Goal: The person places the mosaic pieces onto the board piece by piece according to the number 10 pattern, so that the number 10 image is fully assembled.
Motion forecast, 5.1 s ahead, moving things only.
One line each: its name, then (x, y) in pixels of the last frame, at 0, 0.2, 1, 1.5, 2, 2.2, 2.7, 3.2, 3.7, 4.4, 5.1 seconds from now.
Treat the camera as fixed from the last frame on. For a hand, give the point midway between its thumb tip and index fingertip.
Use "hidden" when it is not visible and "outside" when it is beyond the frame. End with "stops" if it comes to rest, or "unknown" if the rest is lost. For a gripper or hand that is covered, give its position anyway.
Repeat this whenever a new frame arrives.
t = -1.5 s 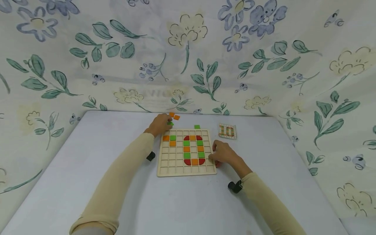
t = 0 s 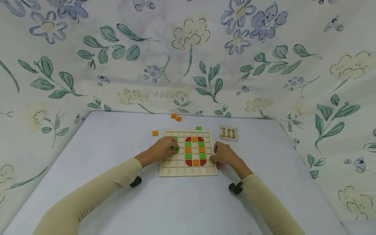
orange square tile: (155, 133) (155, 133) (156, 132) (157, 131) (167, 136) (171, 144) (172, 151) (174, 157) stops
left hand: (169, 151) (169, 151) (157, 134) (151, 132) (161, 137) (166, 147) (169, 158) (168, 157) (171, 126) (171, 122) (170, 125)

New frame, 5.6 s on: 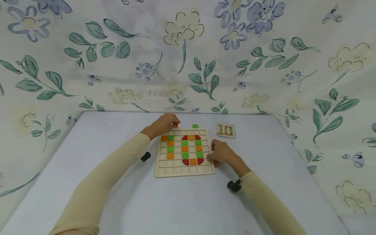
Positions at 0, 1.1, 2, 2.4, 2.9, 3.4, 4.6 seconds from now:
orange square tile: (175, 124) (177, 163) stops
green square tile: (195, 126) (195, 126) (195, 126) (196, 126) (196, 126) (186, 121) (171, 162)
left hand: (169, 126) (171, 165) (186, 127) (187, 126) (189, 125) (177, 125) (164, 164)

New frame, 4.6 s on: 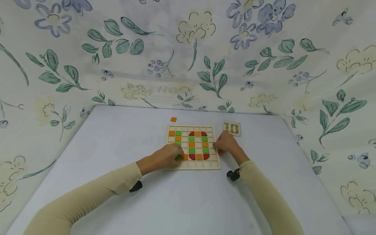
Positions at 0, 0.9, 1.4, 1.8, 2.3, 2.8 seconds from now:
orange square tile: (173, 119) (173, 119) (174, 119) (175, 119) (174, 119) (171, 139)
left hand: (172, 159) (173, 160) (170, 123) (168, 119) (168, 120) (164, 140)

